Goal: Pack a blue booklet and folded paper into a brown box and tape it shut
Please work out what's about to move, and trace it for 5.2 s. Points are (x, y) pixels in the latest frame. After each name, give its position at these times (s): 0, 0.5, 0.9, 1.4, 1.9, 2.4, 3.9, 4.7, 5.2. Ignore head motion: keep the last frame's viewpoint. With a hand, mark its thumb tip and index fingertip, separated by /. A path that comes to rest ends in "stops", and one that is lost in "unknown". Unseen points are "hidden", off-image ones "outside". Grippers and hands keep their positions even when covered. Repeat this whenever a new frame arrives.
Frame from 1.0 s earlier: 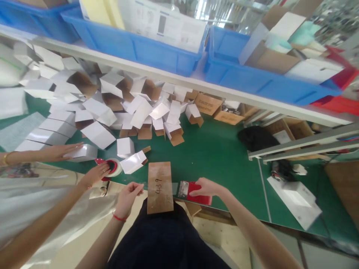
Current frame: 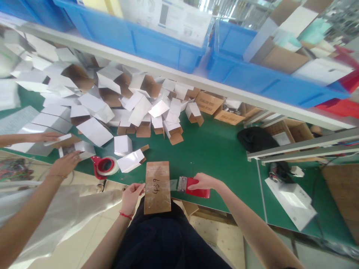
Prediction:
red tape dispenser: (194, 187) (191, 186) (190, 186) (192, 186) (199, 187) (188, 189) (190, 206) stops
left hand: (146, 183)/(144, 189) (146, 183)/(145, 187) (144, 185)/(138, 182) (172, 195)/(172, 179) (171, 197)/(174, 178) (184, 196)/(186, 189) (143, 203)/(141, 207) (139, 201)/(133, 195) (168, 212)/(173, 197)
right hand: (189, 188)/(198, 189) (186, 187)/(196, 188) (185, 187)/(194, 189) (186, 187)/(195, 189) (192, 187)/(198, 186) (183, 185)/(188, 187) (183, 208)/(196, 209) (182, 205)/(192, 208) (182, 205)/(192, 207)

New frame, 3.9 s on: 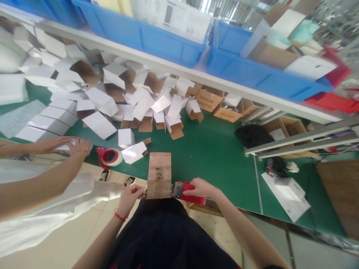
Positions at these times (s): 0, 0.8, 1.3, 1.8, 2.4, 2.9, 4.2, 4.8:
red tape dispenser: (190, 192) (188, 193) (188, 193) (189, 191) (197, 170) stops
small white cardboard box: (126, 138) (126, 138) (126, 138) (126, 138) (126, 138) (126, 138) (153, 179) (154, 179)
left hand: (146, 187)/(144, 191) (142, 187)/(136, 182) (169, 197)/(174, 184) (168, 195)/(176, 189) (157, 167)/(158, 166) (125, 148)/(130, 128) (155, 192)/(150, 166) (150, 185)/(151, 171)
right hand: (183, 193)/(195, 195) (182, 192)/(192, 194) (182, 192)/(191, 194) (183, 190)/(190, 188) (191, 172)/(194, 175) (191, 180)/(191, 180) (159, 189)/(161, 172) (156, 191)/(157, 177)

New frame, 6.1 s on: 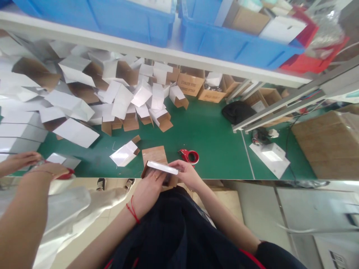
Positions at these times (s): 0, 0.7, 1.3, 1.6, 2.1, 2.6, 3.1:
small white cardboard box: (161, 174) (164, 172) (164, 173) (168, 173) (157, 175) (153, 181) (150, 188)
left hand: (161, 181)/(170, 173) (145, 165)/(146, 165) (144, 164)/(145, 165) (153, 172)/(153, 172) (167, 188)/(170, 181) (147, 186)/(144, 170) (146, 178)/(148, 165)
right hand: (172, 173)/(169, 167) (174, 171)/(170, 167) (174, 171)/(171, 167) (172, 170)/(171, 168) (168, 174)/(165, 166) (167, 173)/(155, 166) (160, 185)/(151, 175)

